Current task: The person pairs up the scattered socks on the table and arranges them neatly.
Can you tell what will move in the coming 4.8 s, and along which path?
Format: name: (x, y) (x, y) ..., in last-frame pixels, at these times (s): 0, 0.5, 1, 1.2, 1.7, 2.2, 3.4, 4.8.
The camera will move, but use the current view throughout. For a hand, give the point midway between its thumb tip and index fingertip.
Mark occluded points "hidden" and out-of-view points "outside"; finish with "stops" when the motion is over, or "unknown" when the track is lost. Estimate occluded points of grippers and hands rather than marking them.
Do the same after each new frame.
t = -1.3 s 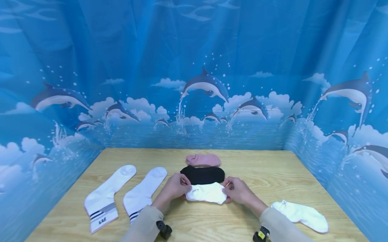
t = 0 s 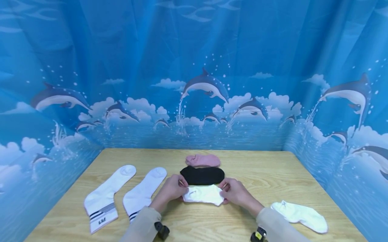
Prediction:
left hand: (187, 190) (187, 189) (191, 190) (193, 194) (193, 197) (192, 197) (193, 197) (231, 192)
right hand: (220, 193) (219, 192) (216, 190) (213, 194) (214, 196) (214, 196) (214, 196) (262, 190)

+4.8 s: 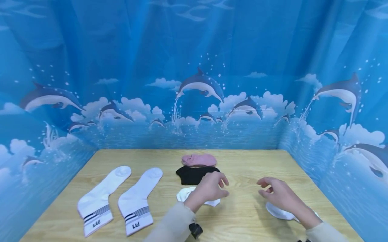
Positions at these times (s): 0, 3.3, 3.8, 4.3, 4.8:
white ankle sock: (284, 213) (290, 212) (287, 210) (284, 207) (282, 204)
left hand: (228, 191) (268, 208) (264, 205) (261, 202) (259, 200)
right hand: (258, 188) (307, 213) (304, 210) (301, 206) (300, 202)

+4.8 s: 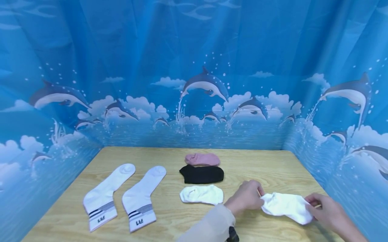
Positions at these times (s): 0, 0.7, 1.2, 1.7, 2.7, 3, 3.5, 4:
white ankle sock: (286, 206) (286, 205) (285, 203) (282, 201) (266, 192) (261, 189) (252, 186) (242, 186)
left hand: (262, 201) (261, 200) (260, 198) (258, 196) (243, 188) (238, 186) (229, 183) (219, 182)
right hand: (305, 204) (305, 202) (304, 201) (301, 199) (285, 189) (280, 187) (270, 183) (261, 183)

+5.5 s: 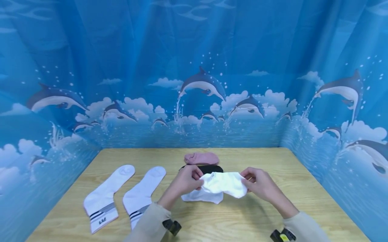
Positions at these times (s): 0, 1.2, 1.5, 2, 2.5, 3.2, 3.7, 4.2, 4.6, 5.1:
white ankle sock: (223, 184) (214, 185) (212, 186) (210, 186) (208, 185) (204, 186) (203, 188) stops
left hand: (201, 181) (193, 184) (192, 184) (191, 183) (189, 183) (185, 184) stops
right hand: (241, 180) (231, 181) (228, 181) (227, 181) (224, 181) (220, 181) (219, 181) (219, 183) stops

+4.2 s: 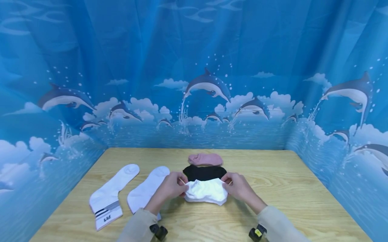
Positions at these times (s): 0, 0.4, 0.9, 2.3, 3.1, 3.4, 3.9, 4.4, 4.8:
white ankle sock: (206, 190) (206, 190) (206, 192) (207, 192) (207, 190) (207, 190) (206, 190) (198, 191) (198, 191)
left hand: (187, 187) (187, 189) (187, 187) (195, 194) (195, 192) (195, 192) (187, 188) (174, 185) (164, 181)
right hand: (222, 185) (223, 186) (223, 187) (215, 197) (216, 194) (216, 195) (214, 189) (206, 189) (199, 192)

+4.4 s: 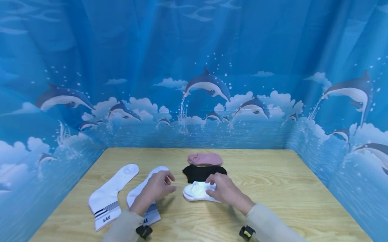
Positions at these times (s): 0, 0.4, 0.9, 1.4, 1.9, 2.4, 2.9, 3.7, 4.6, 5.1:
white crew sock with black stripes: (136, 194) (136, 194) (136, 194) (136, 194) (136, 194) (136, 194) (136, 194) (150, 190) stops
left hand: (174, 185) (163, 181) (155, 181) (149, 188) (144, 197) (135, 202) (131, 207) (134, 212) (132, 203) (131, 208)
right hand: (206, 189) (199, 192) (192, 191) (182, 183) (175, 176) (172, 175) (168, 172) (165, 169) (171, 172) (171, 171)

